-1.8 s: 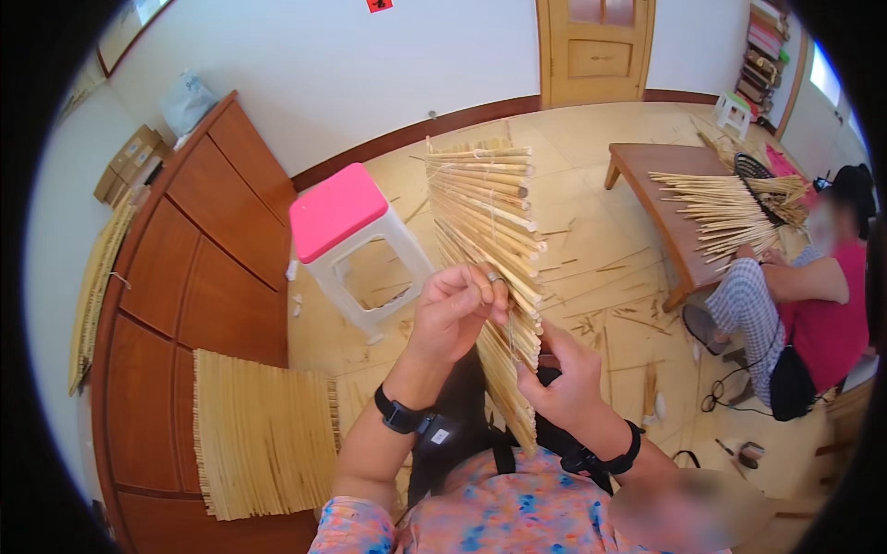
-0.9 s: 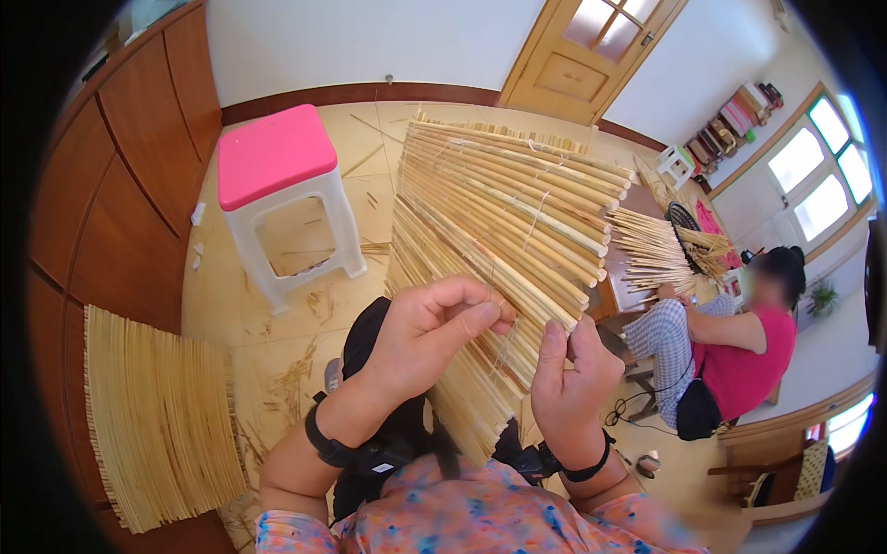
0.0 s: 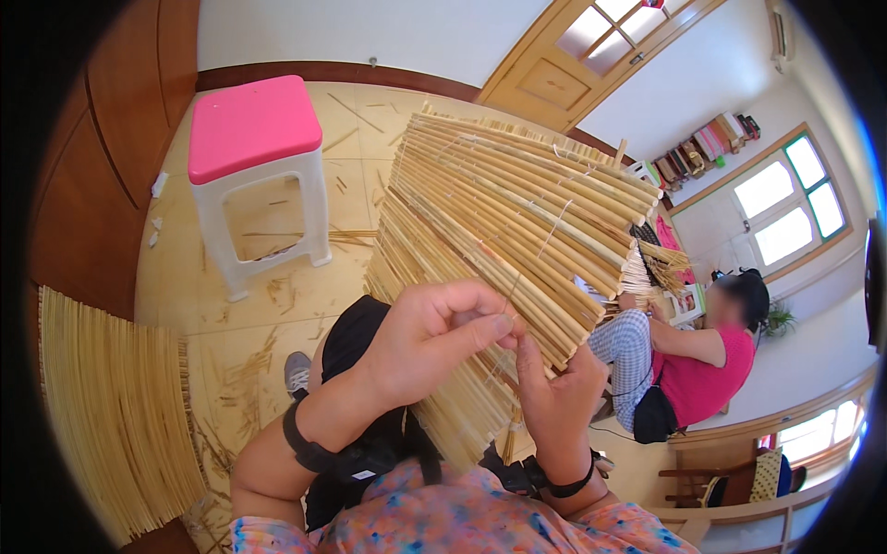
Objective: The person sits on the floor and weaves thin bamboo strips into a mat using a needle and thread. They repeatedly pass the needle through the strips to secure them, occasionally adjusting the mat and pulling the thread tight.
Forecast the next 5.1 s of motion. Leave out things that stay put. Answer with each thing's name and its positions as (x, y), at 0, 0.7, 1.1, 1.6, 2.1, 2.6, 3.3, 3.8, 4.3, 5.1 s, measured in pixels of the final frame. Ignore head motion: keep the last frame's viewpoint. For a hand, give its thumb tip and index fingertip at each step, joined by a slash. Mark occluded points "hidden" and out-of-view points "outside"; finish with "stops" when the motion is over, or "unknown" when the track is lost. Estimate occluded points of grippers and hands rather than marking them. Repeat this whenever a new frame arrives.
bamboo strip mat with loose stitches: (499, 242) (501, 238) (504, 240) (506, 241) (507, 240) (507, 241) (508, 242) (509, 250) (481, 239) (480, 247)
metal needle with white thread: (514, 294) (518, 316) (519, 327) (522, 337) (523, 338) (521, 338) (521, 337) (521, 339) hidden hidden
left hand: (503, 323)/(510, 328) (484, 327)/(492, 311) (478, 345)/(491, 325) (472, 352)/(499, 329) (472, 359)/(500, 330) (468, 363)/(498, 329) (469, 364)/(498, 330) (470, 355)/(497, 336) (415, 363)/(433, 353) (358, 360)/(370, 326)
right hand: (529, 337)/(537, 320) (535, 337)/(546, 321) (533, 339)/(546, 323) (535, 340)/(547, 322) (531, 342)/(545, 326) (531, 343)/(544, 325) (529, 340)/(543, 330) (520, 351)/(529, 335) (470, 388)/(515, 331) (482, 414)/(507, 355)

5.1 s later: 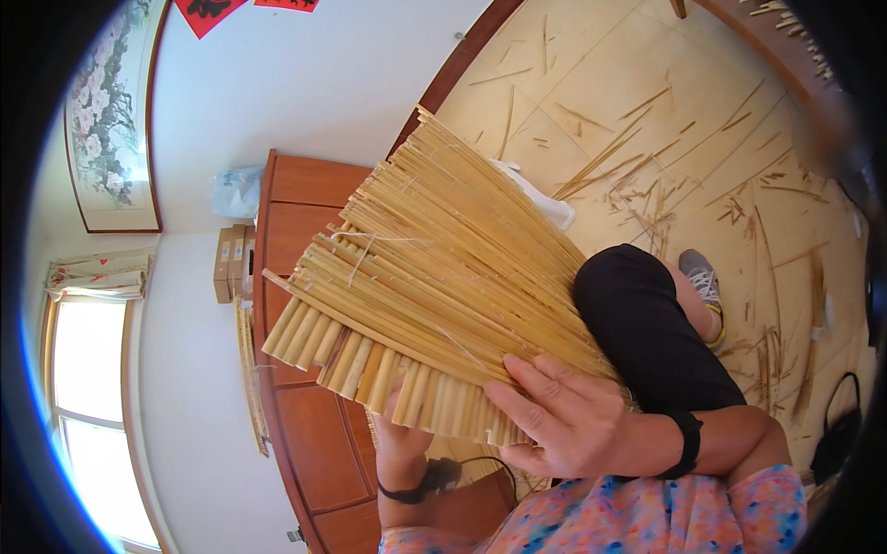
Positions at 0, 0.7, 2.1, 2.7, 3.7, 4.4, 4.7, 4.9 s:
bamboo strip mat with loose stitches: (443, 284) (442, 287) (440, 280) (441, 282) (446, 291) (513, 263) (529, 254) (528, 268)
left hand: (431, 388)/(424, 369) (441, 374)/(436, 360) (463, 376)/(462, 353) (475, 366)/(427, 320) (390, 407)/(384, 389) (532, 400)/(540, 388) (500, 402)/(496, 388) (549, 361)/(546, 346)
right hand: (511, 430)/(496, 384) (510, 424)/(499, 381) (526, 417)/(506, 364) (523, 415)/(503, 367) (505, 449)/(482, 436) (536, 323)/(546, 314) (566, 319)/(570, 310) (570, 320)/(572, 311)

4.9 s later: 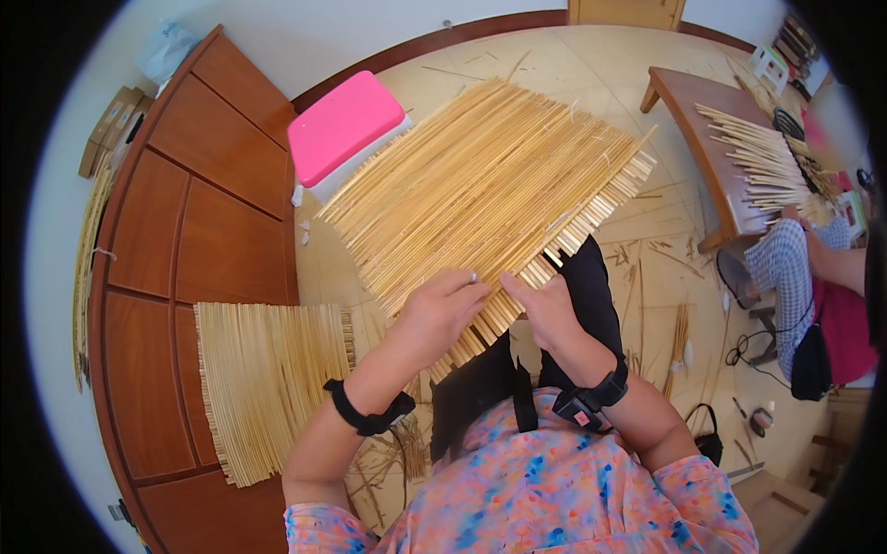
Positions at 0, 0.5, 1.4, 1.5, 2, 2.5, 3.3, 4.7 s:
bamboo strip mat with loose stitches: (485, 211) (496, 224) (498, 230) (500, 231) (506, 223) (501, 233) stops
metal needle with white thread: hidden hidden (514, 335) (515, 337) (533, 323) hidden hidden hidden
left hand: (481, 305)/(487, 287) (497, 321)/(503, 309) (501, 324)/(507, 319) (500, 328)/(505, 320) (520, 326)/(521, 325) (518, 342)/(516, 339) (512, 362)/(515, 353) (478, 406)/(493, 389)
right hand: (503, 275)/(500, 269) (518, 295)/(515, 280) (529, 329)/(530, 316) (530, 330)/(530, 313) (523, 332)/(526, 323) stops

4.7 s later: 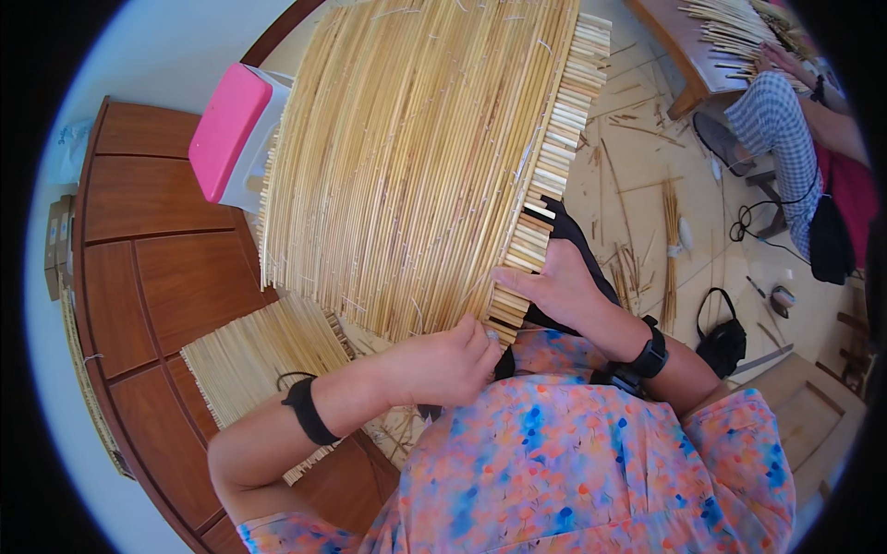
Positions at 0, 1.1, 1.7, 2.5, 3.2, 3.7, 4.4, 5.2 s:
bamboo strip mat with loose stitches: (423, 163) (422, 162) (424, 153) (421, 157) (420, 160) (421, 161) (467, 131) (511, 69)
metal needle with white thread: hidden hidden hidden (485, 297) (474, 283) (482, 281) (515, 261) (598, 308)
left hand: (464, 366)/(474, 343) (454, 344)/(461, 334) (460, 328)/(464, 319) (472, 305)/(473, 296) (453, 278)/(456, 269) (445, 296)/(447, 291) (495, 267)/(496, 256) (577, 311)/(580, 307)
right hand: (494, 274)/(491, 253) (489, 272)/(491, 252) (486, 272)/(496, 258) (488, 275)/(491, 260) (489, 273)/(493, 259) (492, 272)/(496, 257) (539, 246)/(535, 220) (606, 203)/(605, 194)

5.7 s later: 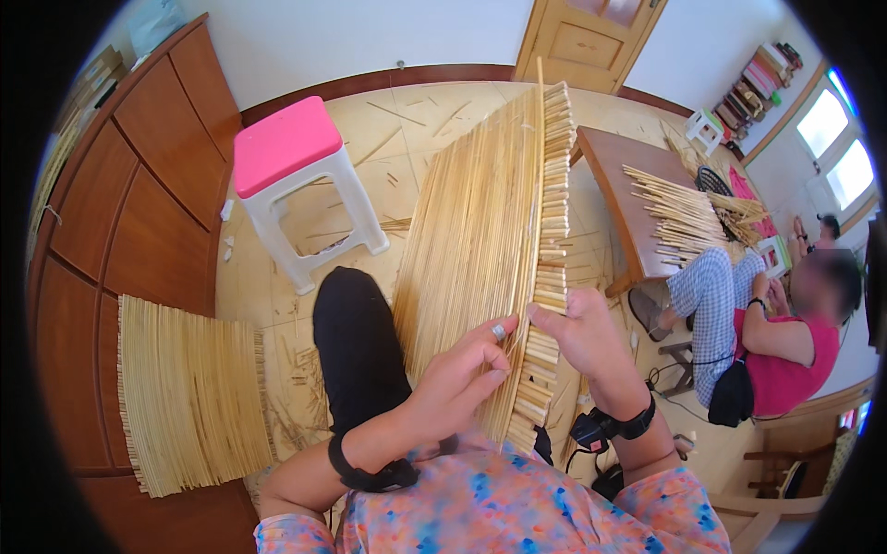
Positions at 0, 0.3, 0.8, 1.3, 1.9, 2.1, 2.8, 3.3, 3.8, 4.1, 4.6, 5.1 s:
bamboo strip mat with loose stitches: (488, 249) (470, 234) (428, 231) (436, 227) stops
metal needle with white thread: (510, 353) (498, 340) (462, 292) (459, 284) (447, 275) (447, 275) (449, 277) stops
left hand: (503, 372)/(502, 375) (484, 372)/(485, 371) (447, 315)/(453, 311) (423, 300)/(424, 291) (412, 301)/(404, 291) (413, 300)/(404, 292) (412, 305)/(404, 294) (414, 304)/(408, 293) (414, 306)/(409, 295) (415, 304)/(410, 295) (413, 306)/(409, 297) (414, 311)/(412, 298)
right hand: (525, 308)/(554, 329) (511, 297)/(550, 319) (503, 326)/(511, 276) (506, 347)/(513, 300) (506, 348)/(514, 304) (508, 349)/(514, 304) stops

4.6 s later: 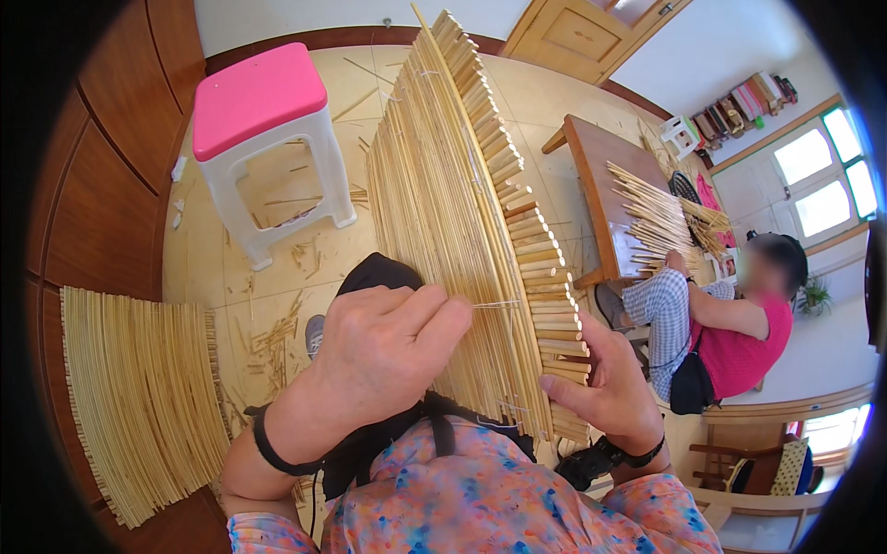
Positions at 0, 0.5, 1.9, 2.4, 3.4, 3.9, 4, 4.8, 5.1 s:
left hand: (443, 329)/(443, 321) (444, 335)/(445, 322) (471, 341)/(471, 330) (484, 332)/(479, 323) stops

